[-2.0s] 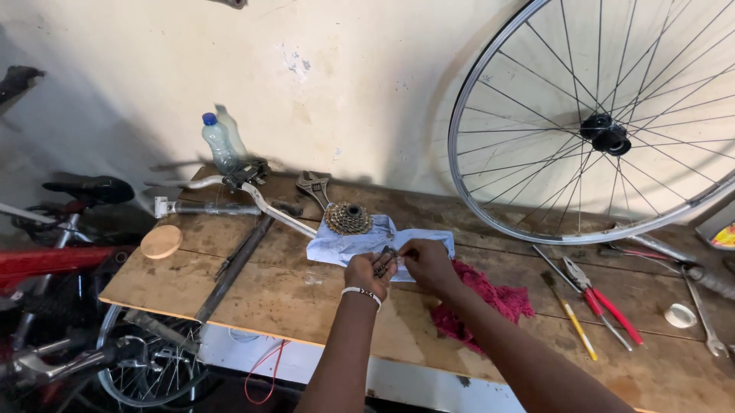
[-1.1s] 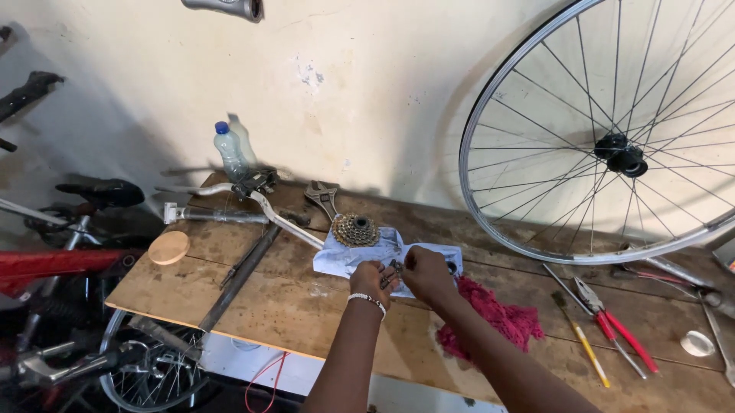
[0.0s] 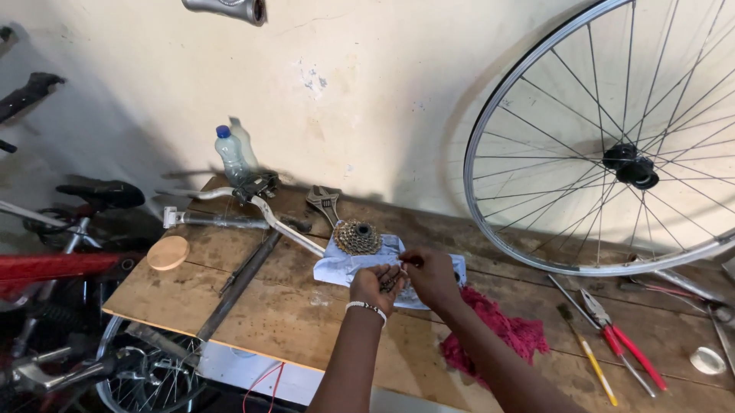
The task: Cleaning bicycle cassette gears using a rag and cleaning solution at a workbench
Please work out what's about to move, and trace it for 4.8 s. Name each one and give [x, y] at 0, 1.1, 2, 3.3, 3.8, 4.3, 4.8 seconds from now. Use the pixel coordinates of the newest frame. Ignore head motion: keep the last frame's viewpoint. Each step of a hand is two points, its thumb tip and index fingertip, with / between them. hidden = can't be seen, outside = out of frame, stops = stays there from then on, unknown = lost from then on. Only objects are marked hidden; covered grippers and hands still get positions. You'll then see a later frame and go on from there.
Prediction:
handful of small metal bearings: [388, 279] [375, 283] [384, 281] [392, 275] [374, 275] [371, 279] [370, 280]
left hand: [382, 266]/[389, 266] [369, 272]/[373, 271] [377, 269]/[384, 268] [382, 260]/[397, 260] [369, 261]/[377, 260] [365, 264]/[374, 263] [364, 265]/[375, 261]
right hand: [407, 263]/[401, 258] [409, 278]/[413, 276] [401, 279]/[404, 273] [403, 261]/[392, 256] [402, 274]/[400, 268] [397, 276]/[396, 275] [396, 280]/[397, 276]

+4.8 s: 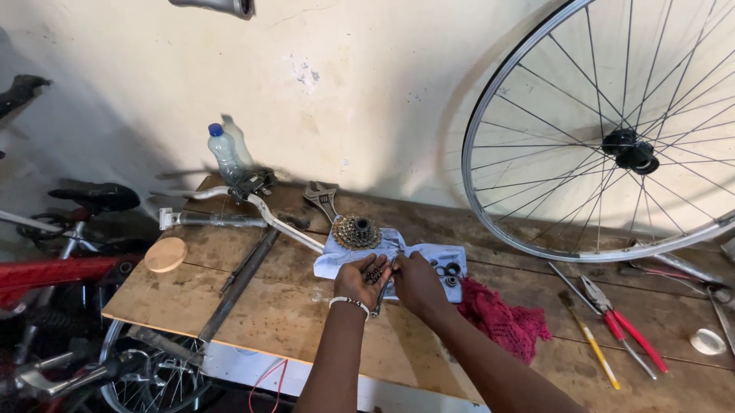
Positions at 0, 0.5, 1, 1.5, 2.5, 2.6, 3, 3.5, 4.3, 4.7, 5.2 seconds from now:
red rag: [501, 319] [501, 319] [501, 319] [501, 319] [501, 319] [501, 319] [519, 344] [557, 352] [611, 337] [619, 347] [589, 339]
handful of small metal bearings: [371, 274] [368, 275] [370, 276] [373, 277] [404, 268] [405, 272] [429, 286] [480, 286] [482, 266] [487, 275] [493, 272]
left hand: [364, 260]/[375, 256] [360, 261]/[370, 257] [361, 263]/[373, 258] [365, 263]/[376, 260] [400, 253]/[407, 252] [401, 258]/[409, 256] [425, 269]/[434, 270] [497, 260]/[491, 268] [501, 240]/[487, 253] [518, 251]/[496, 258] [499, 249]/[490, 264]
right hand: [397, 274]/[398, 270] [396, 275]/[397, 278] [406, 285]/[406, 277] [407, 284]/[409, 280] [428, 250]/[426, 245] [459, 248]/[458, 254] [489, 282]/[486, 273] [522, 251]/[512, 264] [539, 267]/[542, 256] [541, 273]/[531, 281] [543, 273]/[512, 260]

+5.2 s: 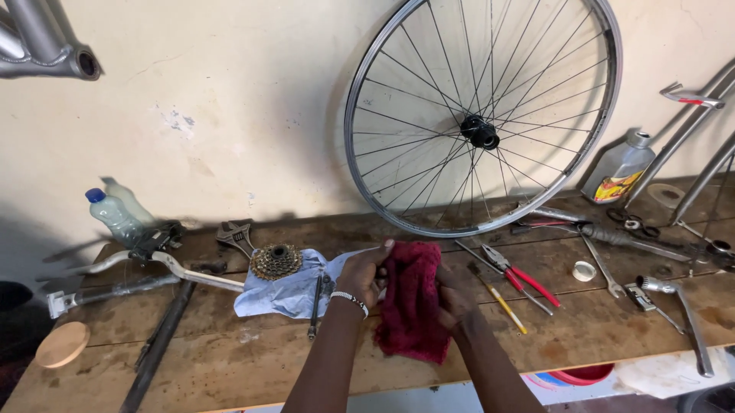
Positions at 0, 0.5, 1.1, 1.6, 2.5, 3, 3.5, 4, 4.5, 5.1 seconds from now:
red rag: [413, 302] [404, 305] [406, 297] [405, 293] [413, 324] [411, 314] stops
left hand: [392, 243]/[389, 257] [379, 228]/[400, 247] [387, 230]/[374, 257] [397, 229]/[410, 225] [405, 266]/[393, 268] [400, 274]/[394, 274] [409, 261]/[407, 265] [400, 268]/[397, 274] [403, 259]/[406, 263] [399, 260]/[400, 260]
right hand: [430, 253]/[405, 249] [410, 274]/[396, 268] [409, 268]/[394, 258] [387, 262]/[378, 258] [402, 278]/[396, 285] [402, 268]/[405, 265] [411, 262]/[414, 267] [404, 264]/[407, 268] [405, 265]/[400, 261] [399, 259]/[401, 259]

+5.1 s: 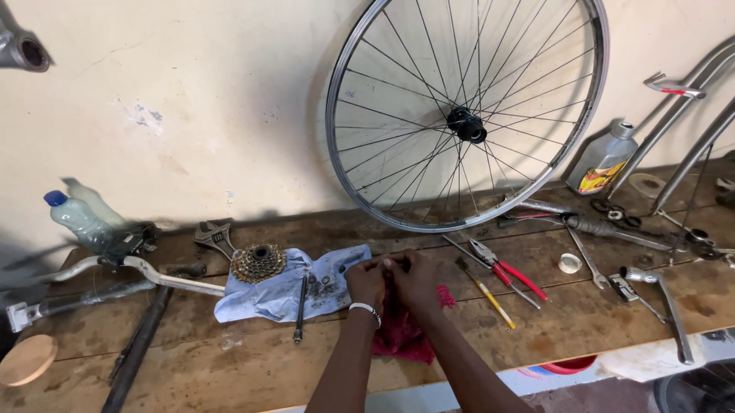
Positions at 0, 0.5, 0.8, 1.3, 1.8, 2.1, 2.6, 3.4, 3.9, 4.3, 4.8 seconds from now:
red rag: [401, 321] [401, 324] [398, 323] [401, 325] [405, 326] [406, 327] [404, 320] [400, 308] [400, 304] stops
left hand: [387, 259]/[387, 259] [376, 254]/[384, 259] [375, 254]/[387, 258] [374, 239]/[388, 252] [372, 242]/[388, 250] [373, 243]/[390, 249] [363, 251]/[376, 255] [373, 257]/[377, 257] [366, 255]/[367, 254] [368, 252]/[373, 250] [369, 248]/[378, 246]
right hand: [386, 258]/[388, 258] [385, 253]/[386, 262] [375, 267]/[373, 268] [373, 255]/[377, 263] [372, 262]/[387, 247] [375, 260]/[377, 268] [378, 299]/[375, 262] [368, 268]/[385, 267] [382, 254]/[389, 253] [371, 251]/[381, 256] [370, 245]/[382, 244]

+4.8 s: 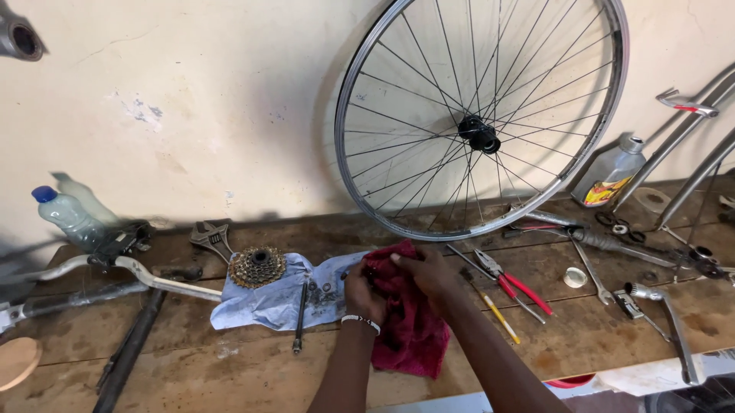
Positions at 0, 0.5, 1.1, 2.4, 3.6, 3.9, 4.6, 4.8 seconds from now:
red rag: [407, 313] [407, 314] [409, 312] [415, 346] [421, 318] [440, 312] [442, 303] [442, 303]
handful of small metal bearings: hidden hidden [380, 273] [407, 266] hidden hidden hidden hidden
left hand: [372, 257]/[381, 255] [382, 259]/[387, 257] [377, 260]/[385, 252] [388, 230]/[430, 223] [419, 302]/[403, 292] [418, 325]/[427, 302] [312, 332]/[309, 309] [304, 318]/[302, 301]
right hand: [375, 256]/[387, 254] [367, 260]/[380, 274] [402, 247]/[406, 262] [419, 246]/[411, 252] [450, 291]/[433, 290] [449, 275]/[435, 290] [335, 279]/[335, 286] [314, 276]/[306, 279]

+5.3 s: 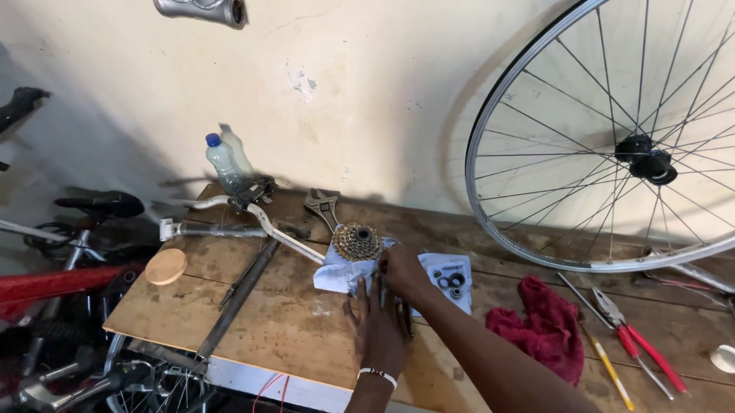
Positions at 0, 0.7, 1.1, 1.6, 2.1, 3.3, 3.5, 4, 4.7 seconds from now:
small round white cap: [724, 358] [724, 358] [724, 358] [724, 358] [724, 358] [724, 358] [724, 358] outside outside
left hand: [399, 305]/[389, 278] [397, 310]/[392, 285] [385, 307]/[383, 294] [548, 326]/[551, 318] outside outside outside outside outside
right hand: [389, 273]/[392, 275] [407, 263]/[390, 262] [468, 257]/[458, 251] [581, 308]/[566, 299] outside outside outside outside outside

